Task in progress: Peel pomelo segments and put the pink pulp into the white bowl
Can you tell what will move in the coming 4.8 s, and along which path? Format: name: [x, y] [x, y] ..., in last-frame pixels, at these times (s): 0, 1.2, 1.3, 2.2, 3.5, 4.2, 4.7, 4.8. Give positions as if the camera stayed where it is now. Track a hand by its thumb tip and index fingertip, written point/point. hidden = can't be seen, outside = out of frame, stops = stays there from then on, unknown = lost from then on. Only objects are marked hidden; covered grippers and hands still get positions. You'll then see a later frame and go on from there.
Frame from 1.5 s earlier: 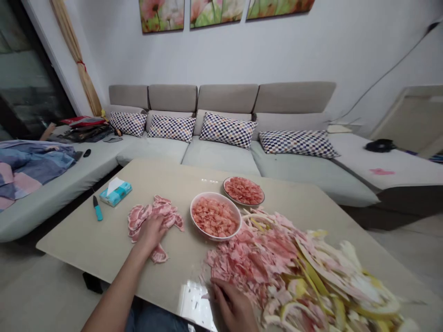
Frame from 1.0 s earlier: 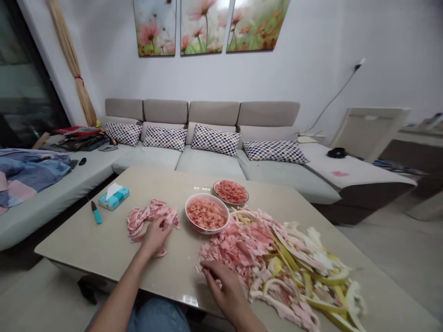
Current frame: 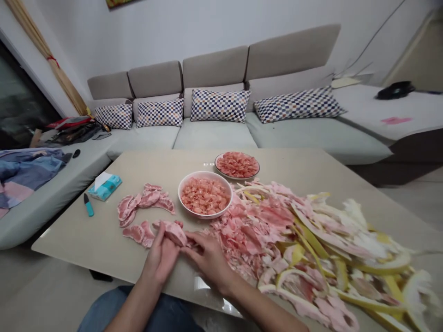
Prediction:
pink pomelo segment: [174, 232] [175, 248] [174, 248] [174, 255] [167, 251] [165, 249] [166, 245] [164, 242]
left hand: [167, 224]/[173, 225] [170, 230]/[180, 229] [169, 235]/[179, 227] [172, 243]/[182, 228] [167, 246]/[171, 226] [165, 248]/[168, 229] [160, 232]/[164, 230] [158, 229]/[162, 228]
right hand: [182, 246]/[179, 236] [223, 265]/[220, 263] [207, 269]/[203, 260] [193, 274]/[191, 278] [184, 277]/[181, 271] [187, 271]/[182, 266] [208, 269]/[203, 268] [220, 266]/[214, 262]

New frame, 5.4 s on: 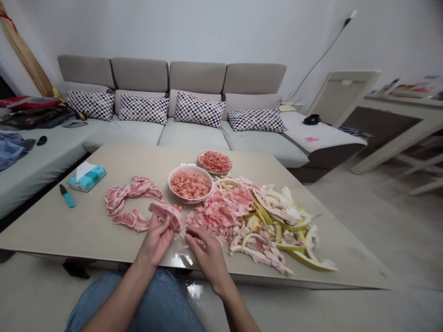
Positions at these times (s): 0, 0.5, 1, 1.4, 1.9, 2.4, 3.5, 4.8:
pink pomelo segment: [168, 215] [165, 220] [173, 228] [175, 225] [182, 237] [180, 236] [184, 235] [172, 252]
left hand: [171, 218]/[165, 202] [174, 217]/[166, 215] [179, 220]/[173, 219] [184, 225]/[175, 212] [182, 222]/[190, 223] [180, 220]/[187, 223] [190, 239]/[192, 227] [172, 254]/[186, 240]
right hand: [189, 236]/[186, 228] [176, 253]/[166, 258] [196, 246]/[192, 236] [192, 244]/[183, 242] [202, 232]/[197, 235] [219, 225]/[216, 224] [205, 237]/[201, 244] [247, 211]/[242, 210]

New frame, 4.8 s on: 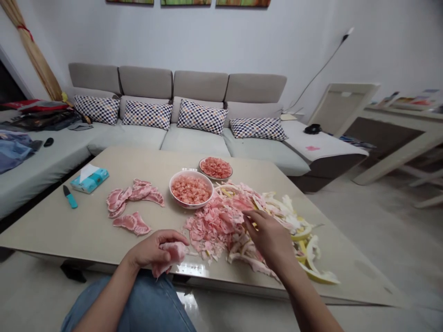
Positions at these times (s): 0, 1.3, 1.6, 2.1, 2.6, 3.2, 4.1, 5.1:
pink pomelo segment: [171, 255] [172, 253] [174, 251] [184, 247] [174, 237] [177, 243] [178, 245] [177, 250]
left hand: [171, 257]/[185, 245] [179, 271]/[183, 255] [185, 269]/[189, 253] [187, 240]/[189, 256] [169, 223]/[182, 221] [177, 229]/[187, 239] [177, 229]/[187, 243] [177, 231]/[189, 245]
right hand: [246, 218]/[241, 216] [189, 250]/[184, 255] [192, 250]/[189, 253] [194, 243]/[193, 244] [244, 223]/[237, 219] [190, 241]/[184, 232] [187, 242]/[184, 233] [223, 221]/[216, 216]

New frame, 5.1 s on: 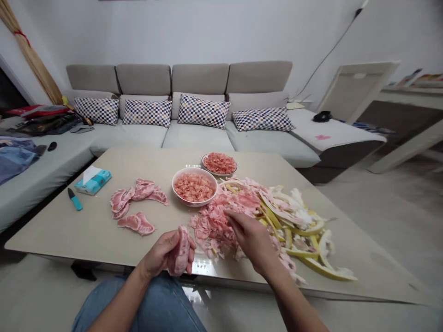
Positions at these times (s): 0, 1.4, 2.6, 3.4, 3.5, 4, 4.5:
pink pomelo segment: [181, 251] [180, 246] [185, 244] [185, 247] [186, 246] [184, 241] [183, 248]
left hand: [180, 231]/[193, 246] [175, 222]/[193, 229] [184, 229]/[193, 223] [186, 232]/[195, 225] [185, 231]/[194, 223] [183, 228]/[186, 218] [187, 230]/[188, 221]
right hand: [228, 219]/[220, 214] [244, 205]/[242, 210] [195, 234]/[194, 240] [199, 238]/[197, 245] [203, 235]/[201, 242] [253, 220]/[254, 221] [219, 236]/[214, 222]

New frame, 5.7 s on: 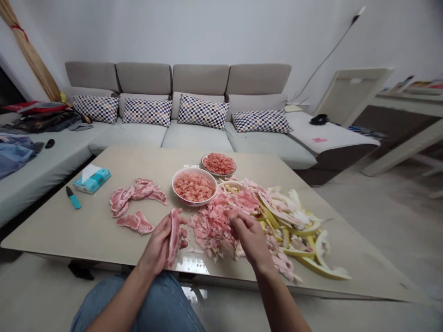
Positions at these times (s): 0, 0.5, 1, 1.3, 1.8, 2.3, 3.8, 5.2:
pink pomelo segment: [174, 238] [177, 241] [183, 242] [183, 241] [186, 242] [179, 250] [187, 250] [188, 249]
left hand: [174, 221]/[178, 208] [181, 227]/[182, 212] [189, 235]/[189, 215] [189, 235]/[189, 215] [190, 236]/[191, 216] [184, 235]/[193, 226] [191, 235]/[200, 234] [183, 225]/[188, 235]
right hand: [229, 216]/[234, 229] [231, 220]/[232, 227] [191, 232]/[186, 237] [194, 237]/[193, 244] [195, 236]/[200, 240] [199, 240]/[202, 243] [202, 228]/[204, 234] [202, 239]/[194, 239]

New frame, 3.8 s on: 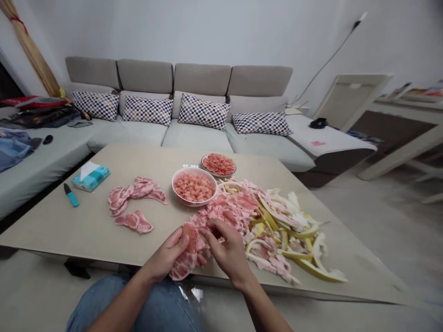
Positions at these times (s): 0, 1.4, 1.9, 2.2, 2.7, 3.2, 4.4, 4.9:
pink pomelo segment: [187, 251] [188, 250] [165, 234] [172, 235] [176, 246] [177, 248] [187, 237] [193, 241]
left hand: [191, 236]/[199, 234] [183, 225]/[188, 235] [158, 209]/[167, 216] [166, 211]/[175, 219] [180, 218]/[180, 230] [180, 220]/[185, 237] [186, 228]/[183, 215] [183, 229]/[183, 225]
right hand: [203, 229]/[204, 235] [202, 240]/[195, 239] [243, 230]/[240, 217] [232, 225]/[232, 225] [179, 241]/[181, 249] [236, 205]/[237, 209] [183, 246]/[190, 221] [194, 252]/[196, 224]

